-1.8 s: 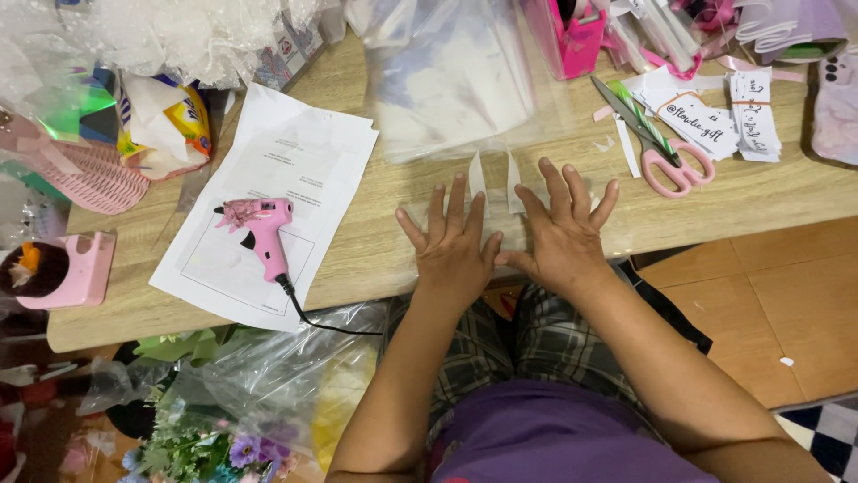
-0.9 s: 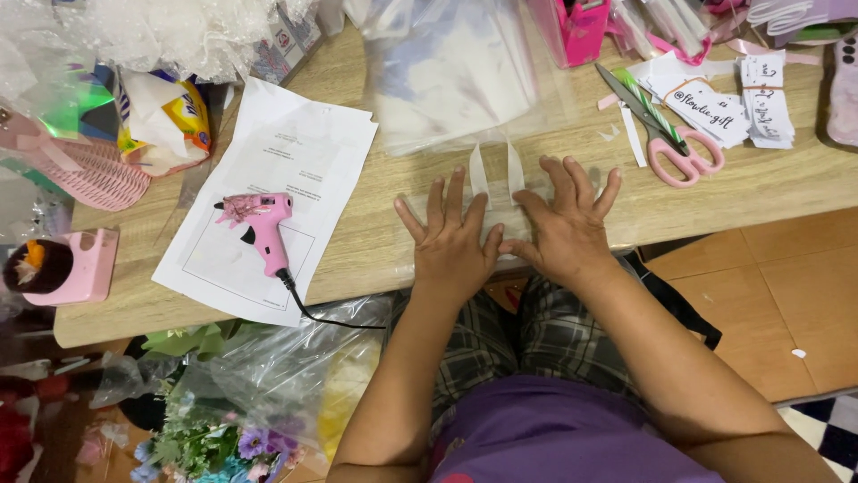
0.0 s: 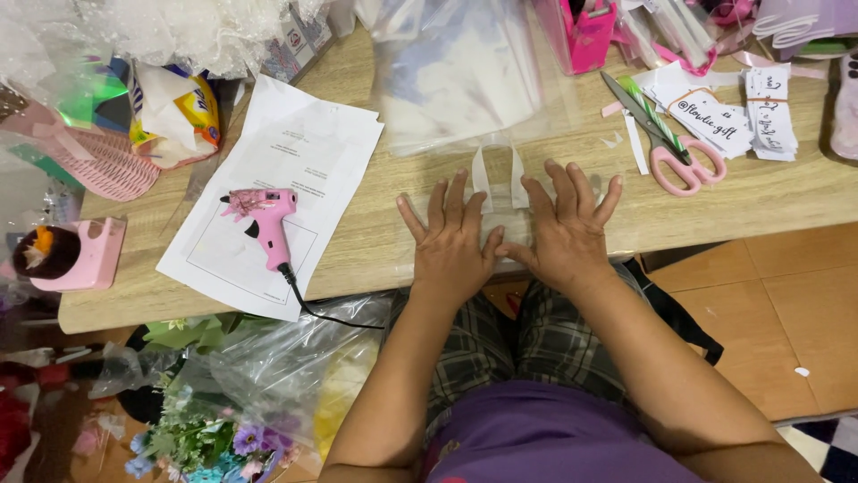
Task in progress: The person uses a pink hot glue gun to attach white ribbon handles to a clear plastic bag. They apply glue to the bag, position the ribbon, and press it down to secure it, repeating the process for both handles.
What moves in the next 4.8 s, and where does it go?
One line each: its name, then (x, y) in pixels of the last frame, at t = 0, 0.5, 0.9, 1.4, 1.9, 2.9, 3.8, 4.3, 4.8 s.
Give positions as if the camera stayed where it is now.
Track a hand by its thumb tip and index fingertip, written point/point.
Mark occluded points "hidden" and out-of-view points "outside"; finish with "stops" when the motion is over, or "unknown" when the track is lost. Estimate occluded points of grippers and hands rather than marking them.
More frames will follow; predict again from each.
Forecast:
right hand: (492, 251)/(527, 180) (507, 249)/(541, 174) (509, 250)/(538, 178) (502, 248)/(531, 189) (495, 248)/(525, 191) (497, 234)/(524, 194) (502, 228)/(526, 188) (499, 244)/(530, 179) (500, 248)/(532, 188)

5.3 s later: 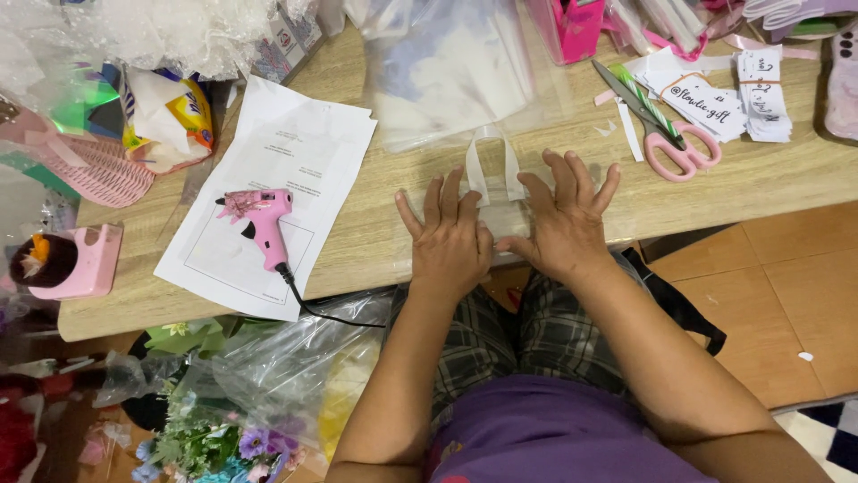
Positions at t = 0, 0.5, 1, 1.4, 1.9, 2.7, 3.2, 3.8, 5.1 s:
right hand: (491, 245)/(524, 178) (491, 249)/(520, 180) (493, 243)/(516, 175) (491, 241)/(517, 170) (490, 235)/(528, 161) (493, 235)/(518, 178) (492, 240)/(517, 175) (489, 237)/(516, 170) (493, 238)/(519, 182)

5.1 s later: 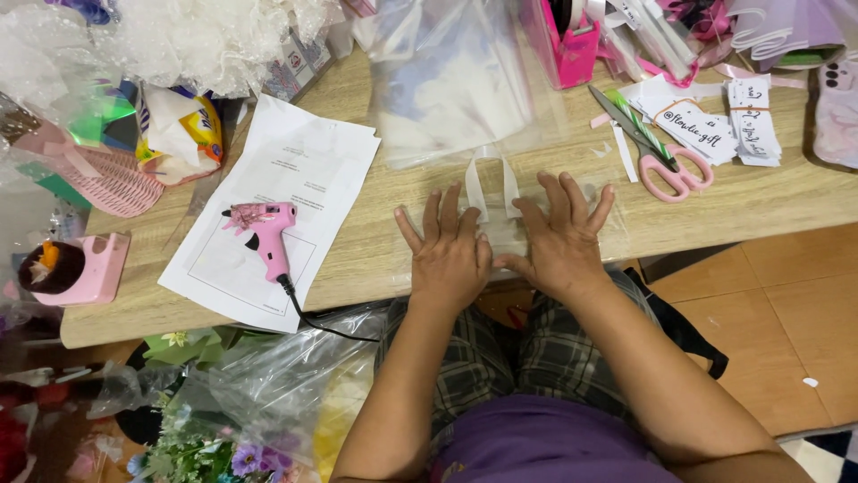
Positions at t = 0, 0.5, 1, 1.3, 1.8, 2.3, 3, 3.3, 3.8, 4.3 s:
left hand: (484, 237)/(474, 213) (484, 238)/(475, 198) (487, 234)/(475, 193) (486, 237)/(474, 194) (489, 235)/(474, 193) (489, 233)/(476, 210) stops
right hand: (493, 260)/(519, 206) (497, 257)/(532, 183) (501, 275)/(526, 185) (499, 277)/(524, 187) (499, 268)/(534, 185) (492, 263)/(516, 204) (493, 265)/(520, 203) (491, 261)/(521, 209) (490, 264)/(519, 201) (489, 262)/(518, 208)

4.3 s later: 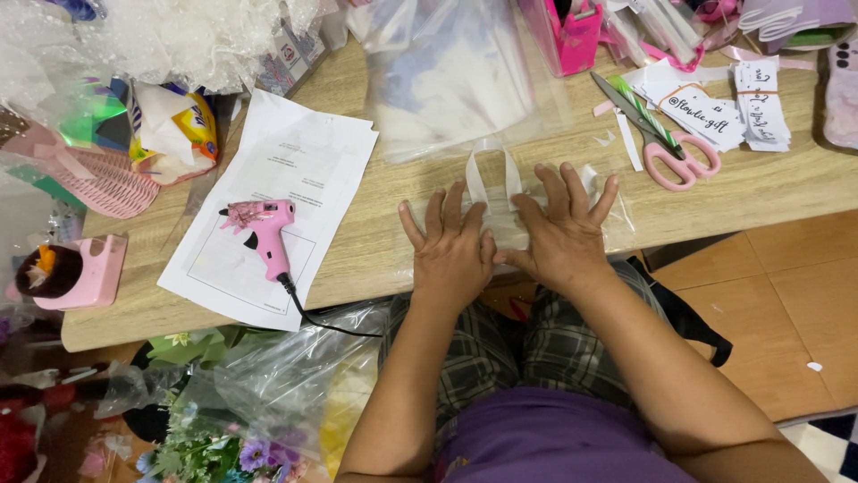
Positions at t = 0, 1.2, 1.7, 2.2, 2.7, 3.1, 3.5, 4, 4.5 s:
left hand: (489, 231)/(478, 208) (488, 232)/(472, 188) (487, 229)/(469, 184) (486, 230)/(469, 184) (488, 229)/(479, 201) (488, 230)/(474, 197) (488, 230)/(471, 204) stops
right hand: (490, 257)/(518, 200) (516, 180)/(524, 168) (526, 199)/(535, 184) (533, 204)/(545, 152) (497, 247)/(517, 201) (498, 249)/(521, 185) (480, 265)/(492, 209) (473, 255)/(491, 205) (477, 250)/(486, 197)

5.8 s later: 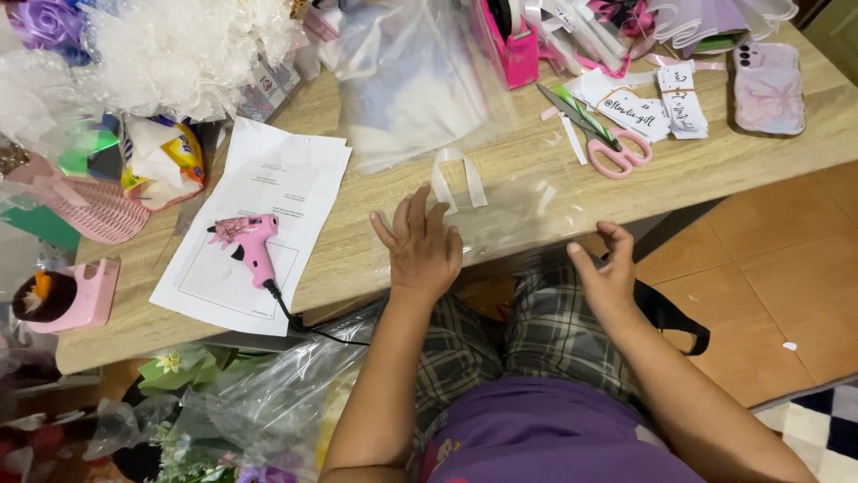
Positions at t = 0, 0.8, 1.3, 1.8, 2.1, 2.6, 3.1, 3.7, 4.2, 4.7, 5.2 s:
clear plastic bag with white ribbon handle: (480, 223) (568, 268) (579, 305) (615, 355) (619, 360) (568, 378) (512, 308) (488, 274) (482, 251) stops
left hand: (451, 228)/(444, 207) (593, 355)/(560, 279) (646, 421)/(577, 302) (660, 469)/(608, 381) (635, 471)/(583, 380) (450, 359)/(469, 336) (395, 274)/(417, 253) (389, 269)/(404, 261) (400, 280)/(401, 247) (429, 269)/(406, 238) (432, 262)/(411, 236)
right hand: (570, 246)/(602, 227) (627, 312)/(673, 339) (639, 400)/(648, 358) outside/(616, 426) (651, 475)/(572, 421) (631, 453)/(565, 376) (590, 279)/(599, 241) (571, 203)/(570, 175) (565, 170)/(565, 131) (555, 175)/(561, 135) (512, 225)/(526, 196)

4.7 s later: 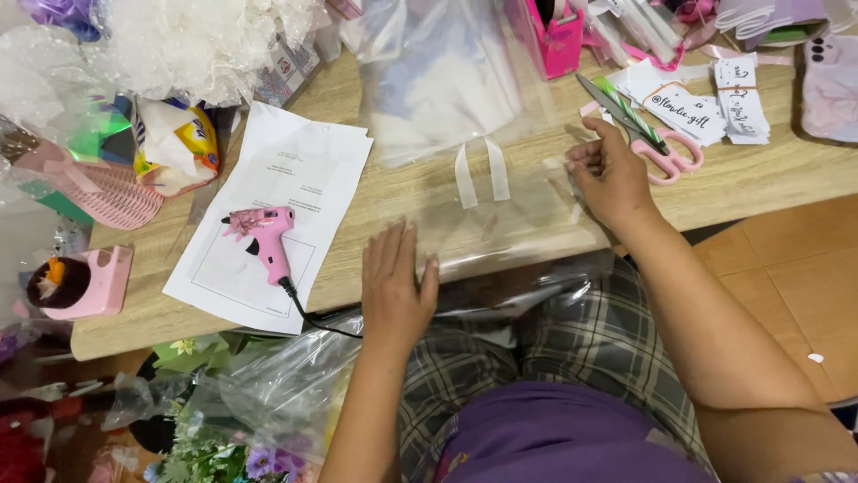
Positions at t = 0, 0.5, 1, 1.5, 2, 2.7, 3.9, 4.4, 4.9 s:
pink hot glue gun: (267, 235) (267, 235) (267, 235) (264, 236) (315, 227) (509, 192) (502, 164) (498, 170) (499, 177)
left hand: (437, 262)/(414, 228) (440, 254)/(419, 225) (441, 256)/(421, 226) (291, 253)/(258, 250) (346, 257)/(303, 237) (510, 237)/(468, 197) (469, 243)/(462, 212) stops
right hand: (575, 167)/(585, 124) (527, 218)/(543, 188) (510, 244)/(512, 213) (516, 225)/(518, 197) (500, 232)/(495, 214) (507, 231)/(504, 188) (529, 204)/(563, 209) (515, 202)/(560, 213) (515, 213)/(567, 209)

